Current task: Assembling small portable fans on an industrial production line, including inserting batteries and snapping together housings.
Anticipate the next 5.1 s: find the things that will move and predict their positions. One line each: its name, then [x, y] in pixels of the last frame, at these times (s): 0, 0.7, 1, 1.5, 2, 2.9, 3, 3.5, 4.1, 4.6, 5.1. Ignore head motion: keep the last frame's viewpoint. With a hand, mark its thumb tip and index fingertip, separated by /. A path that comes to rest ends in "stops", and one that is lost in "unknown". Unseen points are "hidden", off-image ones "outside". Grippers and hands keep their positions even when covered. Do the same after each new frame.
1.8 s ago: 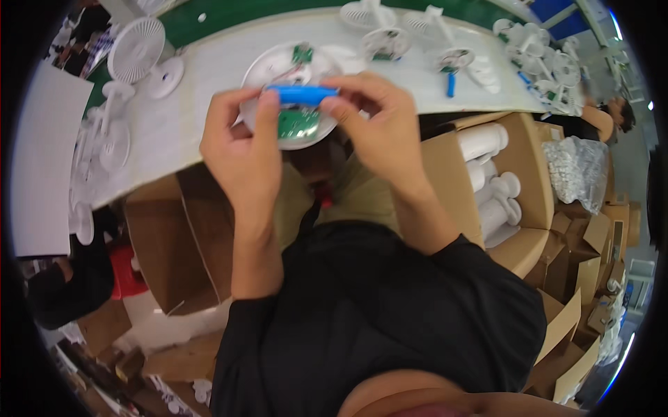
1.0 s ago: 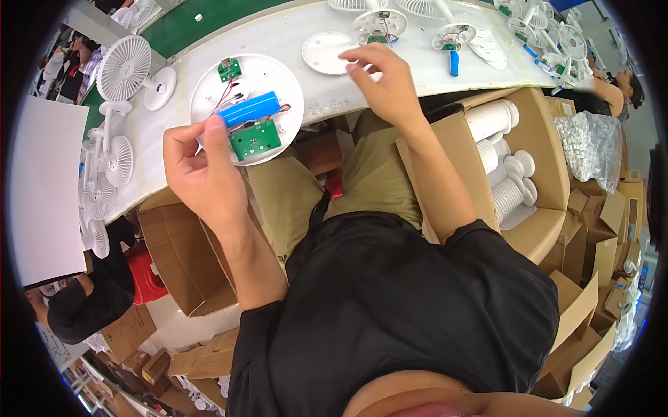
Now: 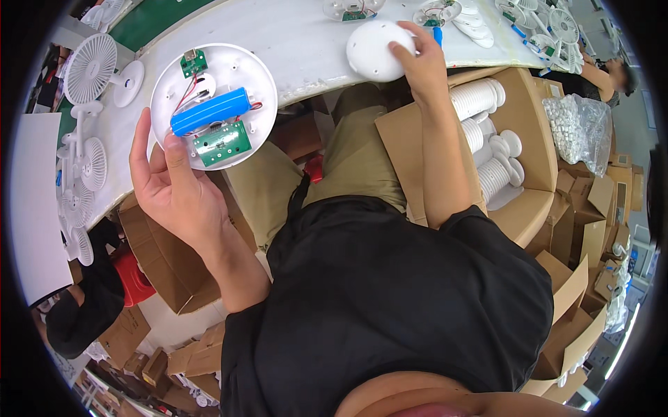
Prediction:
white portable fan: [214, 105] [206, 104] [228, 104] [224, 96] [231, 97] [257, 128] [257, 128] [257, 124] [311, 138] stops
blue cylindrical battery: [210, 112] [201, 109] [226, 111] hidden hidden hidden hidden hidden hidden hidden hidden
round white base cover: [380, 51] [392, 92] [364, 122] [204, 153] [246, 145] [275, 173] [278, 174] [255, 191] [261, 208] [271, 217] [270, 220]
left hand: [170, 136]/[143, 115] [165, 140]/[138, 122] [187, 143]/[157, 124] [223, 158]/[188, 142] [242, 199]/[200, 164] [251, 215]/[225, 170] [257, 219]/[231, 175] [176, 167]/[216, 151] [187, 228]/[248, 172] [208, 216]/[270, 199] [195, 228]/[269, 202]
right hand: [390, 54]/[401, 30] [396, 99]/[406, 78] [385, 105]/[377, 73] [299, 117]/[304, 56] [297, 141]/[295, 71] [297, 193]/[273, 130] [296, 198]/[270, 142] [283, 202]/[256, 165] [292, 217]/[247, 158] [285, 224]/[250, 163] [284, 237]/[243, 161]

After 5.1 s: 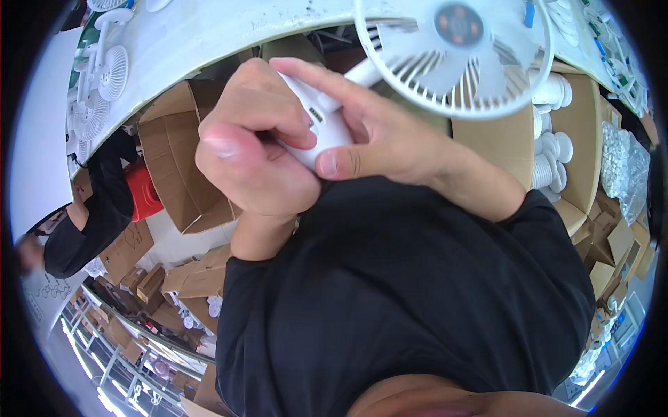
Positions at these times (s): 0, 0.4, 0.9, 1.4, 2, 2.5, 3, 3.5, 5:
white portable fan: [381, 68] [381, 61] [404, 67] [386, 41] outside hidden hidden hidden hidden
round white base cover: [305, 149] [305, 154] [307, 174] [306, 142] outside hidden hidden hidden hidden
blue cylindrical battery: hidden hidden hidden hidden hidden hidden [440, 3] [388, 85] [389, 36]
left hand: [203, 142]/[310, 126] [224, 145]/[317, 136] [209, 126]/[318, 122] [235, 104]/[296, 96] [240, 13]/[243, 4] [246, 13]/[249, 4] outside [319, 3]/outside [316, 1]/outside
right hand: [315, 173]/[283, 76] [316, 175]/[288, 78] [328, 208]/[289, 58] [332, 181]/[283, 63] outside outside outside outside [410, 36]/[396, 10]

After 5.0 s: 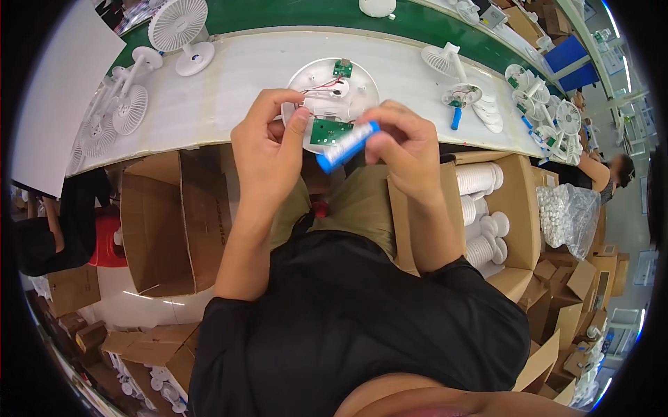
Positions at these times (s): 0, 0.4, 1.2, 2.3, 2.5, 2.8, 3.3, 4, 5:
white portable fan: [333, 102] [327, 100] [256, 103] [339, 145] [278, 141] [259, 132] [271, 116] [255, 142] [252, 151]
blue cylindrical battery: [348, 146] [324, 101] [250, 105] [344, 144] [284, 142] [256, 136] [257, 146] hidden hidden
round white base cover: hidden hidden [466, 103] [439, 106] [379, 113] [369, 113] [308, 145] [278, 199] [239, 214]
left hand: [303, 116]/[301, 102] [303, 117]/[302, 99] [215, 112]/[218, 102] [306, 161]/[299, 124] [249, 157]/[240, 122] [225, 148]/[208, 118] [246, 163]/[228, 132] [235, 238]/[220, 192] [166, 157]/[202, 161]
right hand: [361, 146]/[353, 127] [351, 99]/[355, 90] [468, 116]/[467, 110] [453, 122]/[463, 101] [385, 121]/[386, 92] [377, 128]/[392, 98] [329, 151]/[349, 105] [302, 203]/[327, 131] [252, 236]/[248, 184]

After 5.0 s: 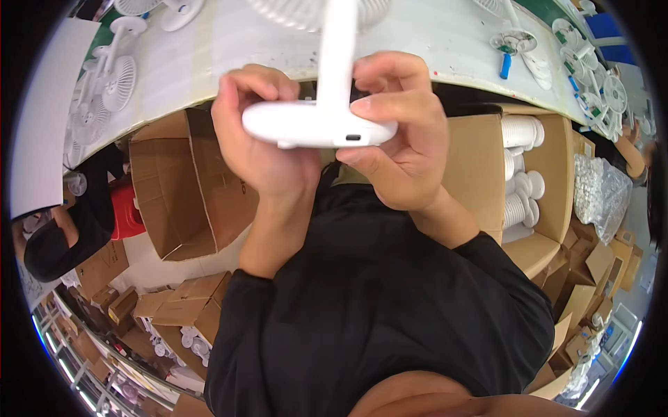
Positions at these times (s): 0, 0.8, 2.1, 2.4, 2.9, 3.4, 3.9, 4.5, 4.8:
white portable fan: [335, 68] [389, 111] [426, 101] [428, 115] [447, 125] [405, 80] outside outside outside
round white base cover: [318, 137] [320, 147] [341, 163] [350, 171] [360, 153] [319, 140] [367, 17] outside outside
left hand: [216, 87]/[265, 84] [208, 79]/[285, 93] [262, 107]/[348, 98] [245, 120]/[346, 91] [320, 82]/[361, 92] [270, 107]/[291, 123] [282, 27]/[295, 20] [270, 40]/[271, 35] [271, 41]/[273, 35]
right hand: [337, 159]/[341, 100] [339, 170]/[311, 91] [346, 203]/[330, 71] [352, 210]/[351, 72] [376, 197]/[426, 73] [322, 159]/[298, 99] [346, 66]/[344, 32] outside outside

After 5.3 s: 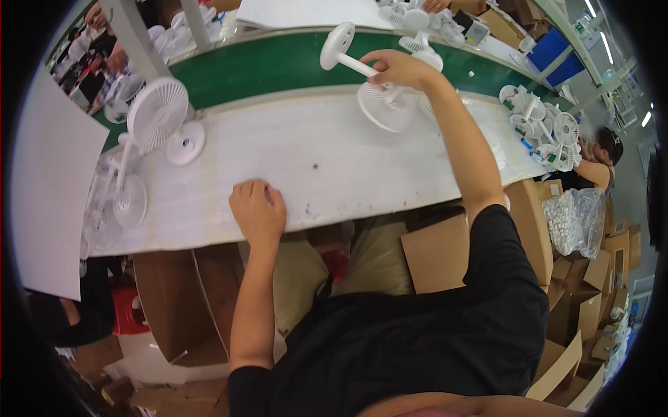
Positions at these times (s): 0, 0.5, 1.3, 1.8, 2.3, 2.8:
white fan with exposed motor mount: [373, 77] [379, 156] [348, 198] [306, 186] [284, 175] [275, 161]
left hand: [269, 191]/[268, 187] [274, 188]/[274, 186] [278, 227]/[273, 185] [253, 257]/[258, 203] [248, 252]/[258, 199] [234, 229]/[247, 192]
right hand: [377, 83]/[366, 71] [357, 150]/[353, 141] [311, 210]/[310, 202] [349, 285]/[341, 281] [365, 166]/[358, 160] [349, 178]/[343, 169]

